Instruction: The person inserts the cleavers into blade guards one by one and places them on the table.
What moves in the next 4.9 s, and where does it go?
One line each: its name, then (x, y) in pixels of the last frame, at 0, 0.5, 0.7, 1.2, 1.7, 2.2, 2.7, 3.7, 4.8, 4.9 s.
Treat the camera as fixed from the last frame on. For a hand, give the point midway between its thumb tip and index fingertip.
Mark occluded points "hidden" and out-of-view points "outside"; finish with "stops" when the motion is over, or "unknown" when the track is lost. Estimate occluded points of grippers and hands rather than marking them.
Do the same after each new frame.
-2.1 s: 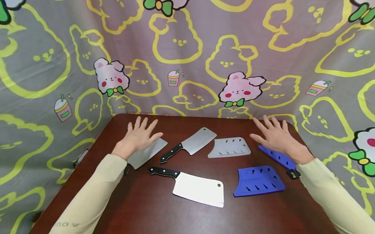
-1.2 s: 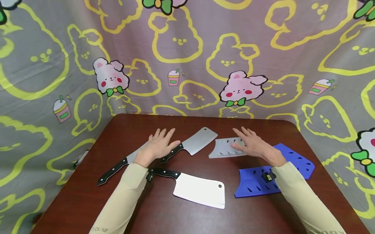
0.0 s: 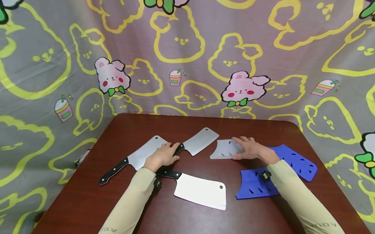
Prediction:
steel cleaver with black handle: (196, 143) (196, 144) (196, 146) (197, 145) (194, 135) (196, 133) (195, 131) (192, 132) (200, 145) (200, 150)
translucent white blade guard: (231, 149) (231, 150) (231, 150) (234, 146) (234, 139) (244, 131) (253, 128) (257, 128) (266, 131) (266, 133)
left hand: (179, 149) (174, 153) (174, 153) (177, 149) (177, 144) (178, 140) (174, 140) (166, 142) (172, 152) (172, 155)
right hand: (233, 147) (233, 148) (233, 148) (241, 144) (244, 134) (263, 116) (275, 111) (281, 110) (290, 109) (288, 109)

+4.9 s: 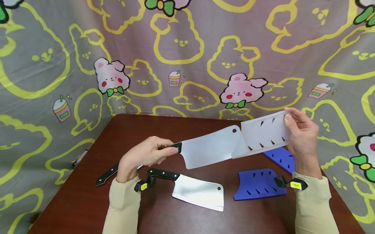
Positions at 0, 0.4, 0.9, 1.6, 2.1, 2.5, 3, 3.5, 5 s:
steel cleaver with black handle: (199, 150) (207, 150) (216, 148) (219, 144) (216, 147) (213, 146) (211, 146) (208, 148) (207, 147)
translucent white blade guard: (264, 134) (252, 137) (231, 143) (234, 141) (230, 145) (225, 146) (220, 145) (216, 147) (216, 145)
left hand: (171, 156) (182, 153) (195, 150) (184, 153) (182, 149) (180, 146) (181, 146) (181, 148) (172, 162)
right hand: (286, 111) (272, 112) (249, 118) (252, 119) (243, 126) (238, 132) (231, 141) (228, 145) (248, 163)

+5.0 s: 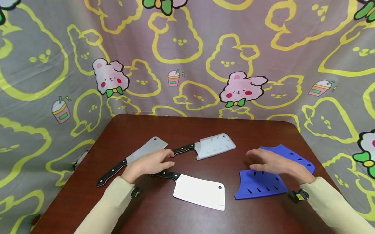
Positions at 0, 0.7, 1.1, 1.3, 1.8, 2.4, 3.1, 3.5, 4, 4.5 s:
steel cleaver with black handle: (189, 189) (189, 189) (189, 188) (191, 188) (190, 186) (194, 181) (192, 155) (187, 140) (187, 131) (189, 132)
blue plastic blade guard: (261, 183) (261, 183) (262, 184) (261, 181) (255, 176) (251, 172) (250, 153) (250, 145) (258, 139) (261, 137)
left hand: (172, 161) (166, 176) (164, 176) (163, 176) (161, 178) (162, 175) (163, 157) (155, 148) (154, 141) (156, 142)
right hand: (248, 162) (257, 181) (259, 184) (260, 182) (256, 174) (259, 169) (254, 148) (259, 134) (273, 123) (280, 119)

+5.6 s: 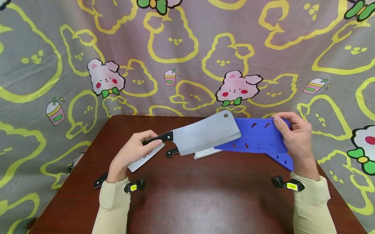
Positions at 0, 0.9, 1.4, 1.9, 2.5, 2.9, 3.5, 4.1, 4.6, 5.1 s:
steel cleaver with black handle: (193, 137) (189, 132) (191, 143) (192, 157) (196, 156) (198, 151) (198, 153) (212, 154) stops
blue plastic blade guard: (257, 136) (259, 136) (261, 138) (259, 146) (251, 148) (249, 143) (248, 147) (228, 154) stops
left hand: (159, 143) (156, 144) (160, 152) (156, 161) (162, 157) (166, 153) (171, 154) (180, 154) (180, 155) (181, 157)
right hand: (275, 117) (279, 117) (282, 118) (277, 122) (265, 124) (266, 121) (258, 127) (242, 132) (241, 134) (239, 141)

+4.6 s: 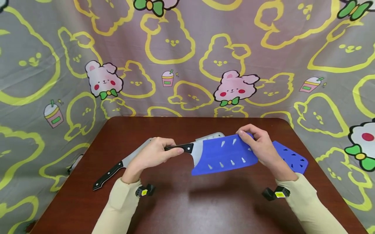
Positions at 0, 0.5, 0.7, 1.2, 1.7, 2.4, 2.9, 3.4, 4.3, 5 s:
steel cleaver with black handle: (210, 155) (210, 156) (210, 157) (211, 162) (215, 166) (216, 169) stops
steel cleaver with black handle: (130, 159) (130, 159) (130, 159) (130, 159) (130, 159) (130, 159) (130, 159) (130, 159) (133, 163) (139, 160)
blue plastic blade guard: (226, 155) (225, 155) (224, 156) (223, 161) (226, 165) (227, 168) stops
blue plastic blade guard: (289, 158) (289, 158) (289, 158) (289, 158) (289, 158) (289, 158) (289, 158) (289, 158) (282, 160) (275, 157)
left hand: (178, 155) (179, 157) (181, 158) (182, 163) (186, 166) (163, 157) (140, 155) (133, 164) (120, 171) (128, 169)
right hand: (239, 133) (237, 141) (235, 143) (233, 148) (236, 150) (261, 145) (271, 146) (272, 153) (280, 154) (279, 147)

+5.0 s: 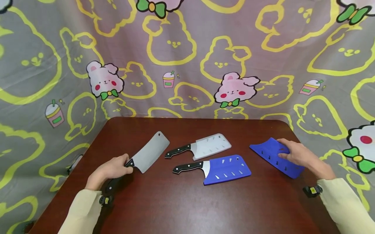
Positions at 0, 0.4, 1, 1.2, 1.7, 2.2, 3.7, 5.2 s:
steel cleaver with black handle: (142, 160) (145, 154) (155, 140) (158, 135) (169, 134) (181, 134) (199, 151) (207, 157)
blue plastic blade guard: (278, 158) (274, 157) (271, 138) (268, 134) (261, 132) (257, 132) (261, 138) (231, 150)
left hand: (128, 169) (133, 162) (143, 150) (148, 147) (156, 146) (163, 146) (177, 164) (190, 162)
right hand: (278, 148) (278, 149) (282, 127) (284, 121) (278, 116) (274, 115) (278, 118) (244, 129)

